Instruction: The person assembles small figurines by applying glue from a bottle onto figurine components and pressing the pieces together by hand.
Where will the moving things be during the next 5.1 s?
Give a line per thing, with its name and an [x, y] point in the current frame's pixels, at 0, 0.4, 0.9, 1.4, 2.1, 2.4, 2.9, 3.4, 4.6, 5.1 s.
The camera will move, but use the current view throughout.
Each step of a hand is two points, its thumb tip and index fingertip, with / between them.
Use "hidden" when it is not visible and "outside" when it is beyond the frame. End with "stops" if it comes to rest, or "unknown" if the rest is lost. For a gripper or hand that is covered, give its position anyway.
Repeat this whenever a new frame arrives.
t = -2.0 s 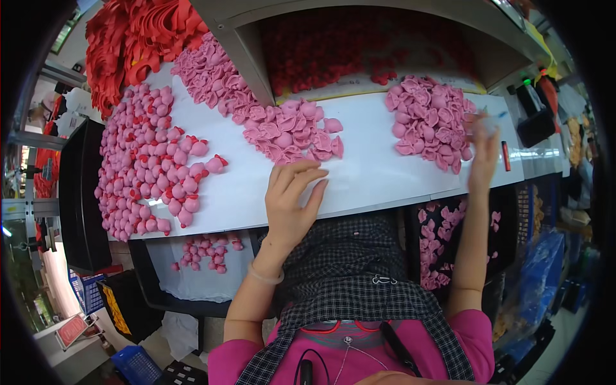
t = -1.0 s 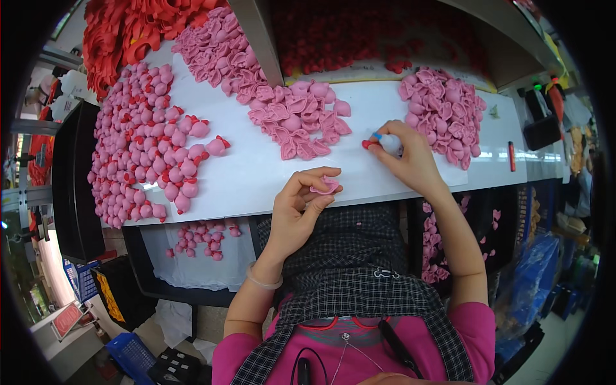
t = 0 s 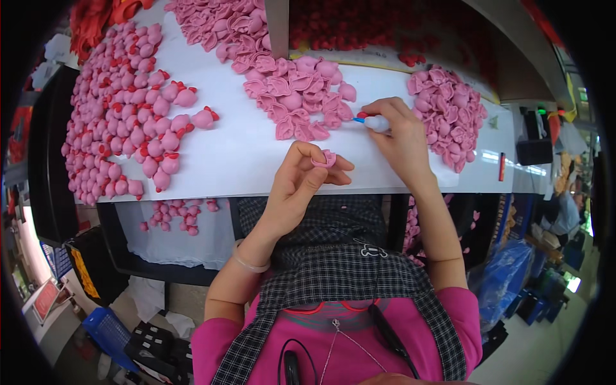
glue bottle with blue nozzle: [375, 123] [385, 174] [380, 172] [374, 178] [387, 147] [390, 156] [384, 157] [397, 156] [411, 141] [405, 145]
hollow pink figurine half-shell: [323, 160] [331, 177] [339, 175] [336, 172] [346, 166] [344, 163] [345, 162] [346, 161] [348, 156] [350, 157]
red figurine feet piece: [362, 116] [344, 171] [351, 168] [349, 174] [350, 176] [345, 173] [345, 173] [346, 172] [349, 166] [349, 167]
left hand: [328, 172]/[329, 165] [326, 178]/[328, 170] [327, 175]/[331, 167] [330, 172]/[331, 168] [351, 182]/[340, 145] [346, 177]/[329, 134] [346, 176]/[329, 133] [350, 177]/[330, 131] [351, 170]/[334, 125] [352, 172]/[341, 128]
right hand: [374, 127]/[368, 111] [354, 177]/[351, 162] [347, 189]/[348, 156] [344, 186]/[344, 166] [383, 152]/[383, 148] [379, 158]/[380, 146] [371, 162]/[374, 149] [385, 157]/[389, 147] [402, 141]/[404, 129] [392, 151]/[397, 134]

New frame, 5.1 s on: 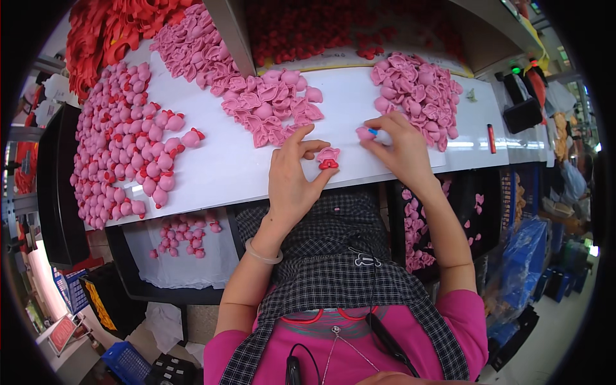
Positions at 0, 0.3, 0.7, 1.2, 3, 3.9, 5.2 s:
glue bottle with blue nozzle: [381, 136] [362, 153] [360, 152] [371, 151] [368, 177] [368, 174] [375, 182]
hollow pink figurine half-shell: [327, 155] [327, 158] [325, 159] [338, 156] [324, 179] stops
red figurine feet piece: [328, 165] [324, 165] [324, 167] [326, 158] [337, 174] [317, 175] [317, 173]
domed pink figurine half-shell: [365, 134] [330, 154] [327, 156] [339, 153] [324, 177] stops
left hand: [333, 170]/[313, 129] [336, 169]/[312, 126] [334, 169]/[313, 126] [329, 166]/[318, 133] [331, 189]/[324, 171] [326, 188]/[314, 164] [328, 187]/[317, 160]
right hand: [369, 144]/[372, 126] [339, 167]/[338, 149] [336, 162]/[339, 149] [341, 166]/[347, 144] [333, 186]/[353, 168] [332, 190]/[349, 159] [334, 180]/[367, 165]

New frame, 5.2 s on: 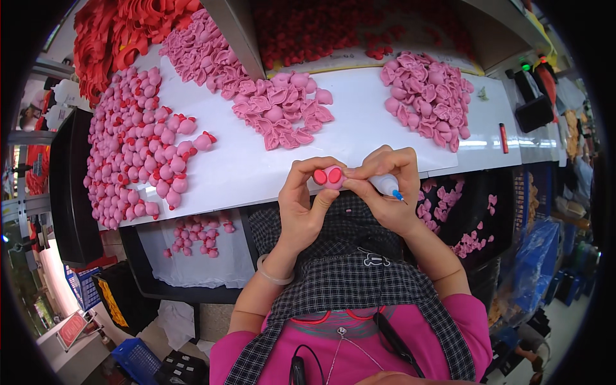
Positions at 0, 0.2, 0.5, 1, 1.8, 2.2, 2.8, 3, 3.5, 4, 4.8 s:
glue bottle with blue nozzle: [385, 185] [386, 184] [386, 171] [383, 172] [380, 119] [338, 50] [373, 135] [379, 133] [377, 138] [376, 143] [362, 197]
hollow pink figurine half-shell: [332, 179] [334, 180] [337, 186] [331, 179] [244, 169] [212, 167] stops
red figurine feet piece: [327, 176] [329, 176] [338, 176] [321, 181] [239, 177] [209, 176] stops
domed pink figurine half-shell: [334, 177] [336, 178] [338, 185] [333, 177] [245, 168] [212, 166] stops
hollow pink figurine half-shell: hidden hidden hidden hidden hidden hidden [338, 224] [333, 224] [323, 223] [315, 222] [319, 198]
red figurine feet piece: hidden hidden hidden hidden hidden hidden [345, 129] [350, 124] [349, 131] [349, 139] [329, 197]
left hand: [339, 190]/[328, 163] [342, 192]/[332, 165] [351, 198]/[338, 169] [344, 190]/[328, 168] [244, 149]/[232, 138] [329, 121]/[328, 114] [329, 182]/[334, 176] [352, 221]/[361, 212] [329, 224]/[332, 213] [316, 230]/[321, 220] [321, 204]/[310, 190]
right hand: [345, 182]/[376, 168] [346, 183]/[381, 169] [351, 182]/[380, 157] [351, 171]/[380, 160] [352, 120]/[363, 108] [326, 59]/[328, 46] [340, 146]/[343, 124] [346, 141]/[351, 121] unknown

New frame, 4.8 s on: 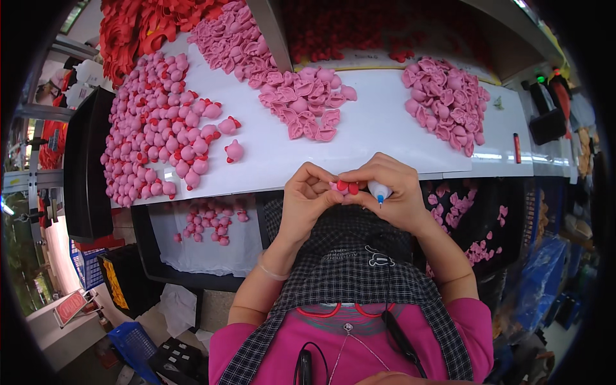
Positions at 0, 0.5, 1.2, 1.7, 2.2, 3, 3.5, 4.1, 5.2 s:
glue bottle with blue nozzle: [379, 189] [375, 176] [381, 138] [370, 137] [372, 135] [388, 140] [396, 138] [393, 139] [394, 153]
hollow pink figurine half-shell: [337, 188] [338, 173] [342, 143] [336, 145] [336, 146] [338, 146] [337, 146] [343, 149] [359, 162]
red figurine feet piece: [347, 187] [349, 172] [339, 153] [338, 155] [338, 156] [339, 155] [338, 155] [343, 158] hidden
domed pink figurine half-shell: hidden hidden hidden hidden hidden hidden hidden [361, 140] [360, 160]
left hand: [339, 194]/[329, 179] [339, 175]/[330, 169] [347, 162]/[331, 129] [348, 162]/[322, 127] [347, 162]/[321, 127] [349, 160]/[321, 127] [347, 160]/[321, 125] [350, 165]/[331, 123] [349, 174]/[344, 163]
right hand: [347, 198]/[344, 176] [347, 181]/[343, 162] [370, 145]/[373, 129] [356, 144]/[361, 133] [358, 140]/[364, 131] [374, 143]/[383, 135] [391, 142]/[397, 132] [369, 149]/[367, 129] [366, 166]/[367, 152]

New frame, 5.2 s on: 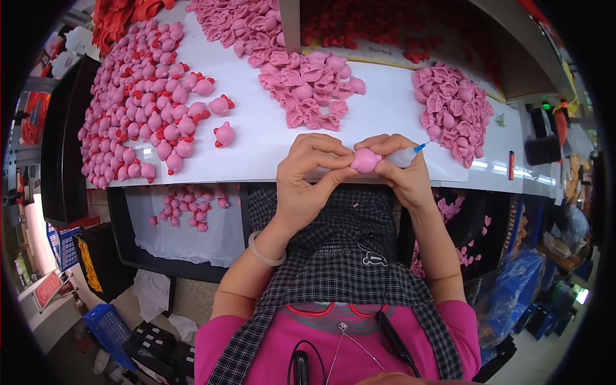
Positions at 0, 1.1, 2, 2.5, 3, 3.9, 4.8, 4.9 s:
glue bottle with blue nozzle: [401, 158] [411, 169] [394, 172] [379, 181] [415, 107] [387, 102] [383, 156] [381, 158]
hollow pink figurine half-shell: [364, 163] [372, 177] [342, 172] [338, 175] [293, 141] [227, 98] stops
red figurine feet piece: hidden hidden [356, 170] [351, 171] [295, 136] [236, 99] stops
domed pink figurine half-shell: [365, 160] [373, 176] [341, 171] [337, 175] [293, 142] [226, 97] stops
hollow pink figurine half-shell: hidden hidden hidden hidden hidden [295, 121] [336, 170] [335, 169]
left hand: [350, 174]/[348, 161] [362, 188]/[359, 174] [351, 181]/[348, 161] [346, 182]/[341, 161] [286, 153]/[287, 123] [296, 131]/[292, 118] [339, 181]/[328, 168] [339, 181]/[329, 168]
right hand: [371, 167]/[372, 152] [388, 179]/[386, 168] [365, 171]/[373, 161] [346, 183]/[350, 161] [390, 99]/[392, 92] [374, 98]/[385, 92] [345, 181]/[345, 150] [345, 182]/[344, 153]

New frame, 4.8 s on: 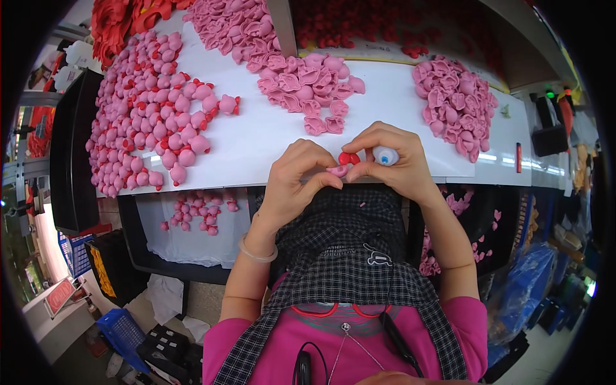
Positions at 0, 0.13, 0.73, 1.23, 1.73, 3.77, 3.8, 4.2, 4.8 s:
glue bottle with blue nozzle: [385, 155] [383, 157] [375, 161] [473, 144] [462, 136] [389, 149] [389, 148] [389, 147] [403, 148]
hollow pink figurine half-shell: [339, 170] [338, 169] [336, 155] [332, 149] [345, 153] stops
heap of pink half-shells: [455, 103] [455, 103] [455, 103] [455, 102] [443, 99] stops
left hand: [342, 182]/[330, 169] [342, 182]/[332, 169] [340, 158]/[334, 155] [325, 162]/[328, 142] [349, 169]/[346, 144] [349, 164]/[334, 124] stops
right hand: [348, 181]/[346, 151] [347, 183]/[345, 153] [342, 168]/[343, 148] [444, 149]/[474, 122] [427, 139]/[459, 107] [373, 151]/[382, 141] [372, 151]/[381, 141] [372, 151]/[380, 140] [386, 146]/[395, 140]

